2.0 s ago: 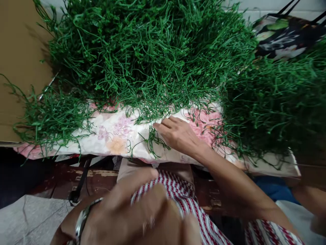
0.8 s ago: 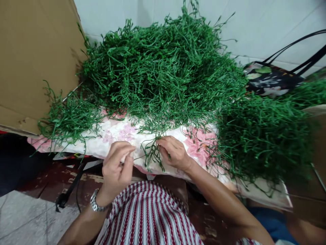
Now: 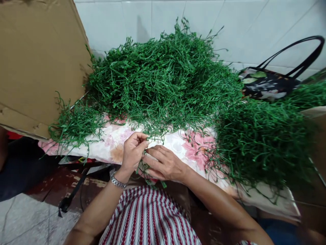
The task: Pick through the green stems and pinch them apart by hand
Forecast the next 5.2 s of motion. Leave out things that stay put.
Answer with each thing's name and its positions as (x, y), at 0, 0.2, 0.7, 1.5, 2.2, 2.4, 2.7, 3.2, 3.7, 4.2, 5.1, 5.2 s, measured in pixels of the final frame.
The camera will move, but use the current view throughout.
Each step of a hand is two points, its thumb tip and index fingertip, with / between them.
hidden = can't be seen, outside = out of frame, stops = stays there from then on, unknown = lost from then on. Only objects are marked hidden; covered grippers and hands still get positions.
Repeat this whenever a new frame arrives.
small bunch of green stems: (146, 167) (145, 169) (139, 171) (137, 177) (140, 175) (142, 172) (143, 172) (143, 173) (142, 177) (133, 185) (136, 181) (136, 181)
left hand: (149, 141)/(146, 137) (148, 142)/(145, 138) (151, 151)/(154, 152) (150, 155)/(153, 155) (151, 156)/(155, 158) (152, 156)/(154, 159) (154, 158)/(156, 163) (153, 160)/(157, 160) (149, 161)/(151, 166) (150, 161)/(156, 164) (155, 156)/(155, 161) (154, 158)/(153, 163)
right hand: (149, 170)/(144, 158) (157, 162)/(150, 152) (155, 154)/(155, 148) (162, 156)/(157, 155) (162, 158)/(158, 158) (158, 162)/(156, 160) (156, 162)/(157, 164) (158, 159)/(157, 162) (156, 167)/(157, 173) (150, 166)/(154, 165) (154, 157)/(156, 162) (160, 153)/(162, 159)

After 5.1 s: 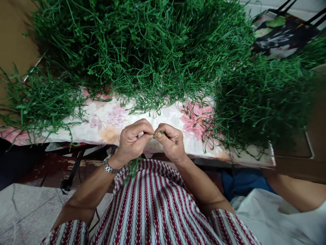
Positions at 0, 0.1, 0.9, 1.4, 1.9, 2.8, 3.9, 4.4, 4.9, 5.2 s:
small bunch of green stems: (134, 162) (135, 162) (142, 149) (141, 152) (139, 154) (135, 152) (138, 148) (137, 148) (136, 151) (132, 156)
left hand: (154, 133)/(154, 138) (153, 135)/(153, 141) (156, 126)/(155, 125) (148, 134)/(149, 136) (150, 134)/(150, 132) (151, 140)/(152, 139) (151, 130)/(152, 130) (149, 130)/(151, 129) (148, 135)/(147, 138) (143, 143)/(141, 147)
right hand: (153, 134)/(155, 138) (161, 128)/(162, 135) (154, 132)/(152, 132) (156, 134)/(155, 135) (155, 134)/(155, 135) (157, 140)/(152, 141) (155, 129)/(154, 131) (152, 131)/(151, 131) (154, 135)/(153, 137) (156, 143)/(153, 146)

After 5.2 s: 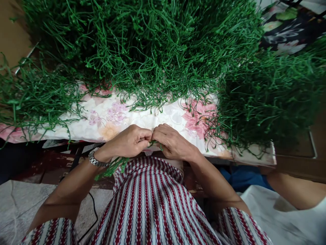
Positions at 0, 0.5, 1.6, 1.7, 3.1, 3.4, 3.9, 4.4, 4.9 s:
small bunch of green stems: (133, 155) (127, 150) (151, 143) (153, 144) (160, 129) (161, 132) (159, 134) (160, 138) (158, 137)
left hand: (145, 142)/(143, 146) (150, 140)/(147, 142) (165, 119)/(161, 120) (165, 119)/(162, 120) (154, 127)/(157, 126) (153, 130)/(155, 130) (152, 131)/(151, 132) (153, 132)/(155, 134) (151, 133)/(153, 134)
right hand: (158, 142)/(155, 145) (169, 128)/(166, 131) (163, 130)/(162, 128) (164, 130)/(163, 129) (159, 129)/(162, 131) (158, 130)/(164, 133) (158, 135)/(160, 130) (156, 136)/(157, 135) (158, 134)/(157, 132)

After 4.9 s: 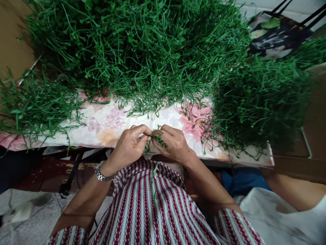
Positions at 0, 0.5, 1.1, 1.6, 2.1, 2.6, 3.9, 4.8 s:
small bunch of green stems: (154, 142) (153, 141) (152, 158) (151, 157) (150, 151) (153, 169) (156, 159) (139, 139)
left hand: (147, 138)/(149, 139) (149, 139)/(151, 140) (150, 153)/(152, 160) (150, 152)/(150, 157) (148, 148)/(150, 155) (153, 166)/(152, 172) (149, 150)/(148, 160) (148, 123)/(147, 122)
right hand: (154, 138)/(153, 136) (153, 143)/(155, 142) (152, 161)/(168, 160) (151, 162)/(164, 159) (152, 154)/(160, 155) (163, 175)/(164, 171) (167, 147)/(164, 150) (309, 94)/outside

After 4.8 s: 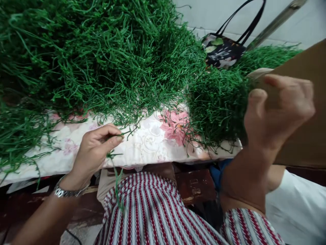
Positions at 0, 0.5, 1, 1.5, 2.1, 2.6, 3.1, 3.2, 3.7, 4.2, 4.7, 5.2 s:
small bunch of green stems: (115, 157) (123, 151) (128, 148) (132, 150) (129, 149) (129, 152) (127, 155) (128, 157) (124, 154) (125, 155) (128, 149) (126, 154)
left hand: (123, 138)/(122, 137) (130, 138)/(130, 138) (128, 152)/(126, 146) (121, 153)/(126, 156) (119, 154)/(122, 156) (119, 155)/(123, 156) (116, 161)/(122, 159) (117, 162)/(123, 159) (121, 164)/(123, 156) (117, 157)/(119, 150) (122, 173)/(125, 164) (116, 156)/(123, 147)
right hand: (243, 97)/(250, 81) (126, 147)/(124, 144) (132, 145)/(131, 145) (133, 150)/(131, 150) (130, 150)/(132, 151) (131, 152)/(128, 150) (132, 155)/(130, 156) (132, 156)/(130, 158) (131, 159)/(133, 162) (129, 157)/(131, 162) (134, 148)/(132, 151) (132, 152)/(129, 153)

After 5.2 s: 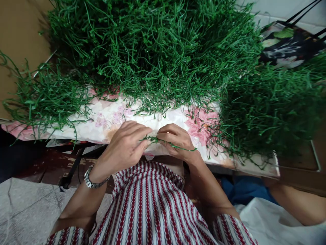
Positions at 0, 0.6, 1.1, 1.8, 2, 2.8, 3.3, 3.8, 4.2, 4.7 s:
small bunch of green stems: (155, 140) (154, 137) (156, 139) (153, 141) (155, 142) (154, 151) (151, 162) (153, 144) (153, 136) (153, 146)
left hand: (147, 139)/(154, 132) (146, 141)/(148, 140) (148, 139)/(153, 139) (149, 141)/(149, 143) (152, 141)/(153, 143) (150, 147)/(149, 152) (151, 158)/(146, 162) (151, 143)/(148, 147) (151, 133)/(152, 137) (151, 142)/(149, 146)
right hand: (160, 140)/(157, 140) (158, 136)/(158, 134) (156, 140)/(155, 142) (156, 143)/(154, 139) (156, 144)/(151, 136) (154, 150)/(157, 153) (157, 161)/(161, 165) (158, 143)/(157, 145) (154, 135)/(153, 136) (157, 146)/(157, 150)

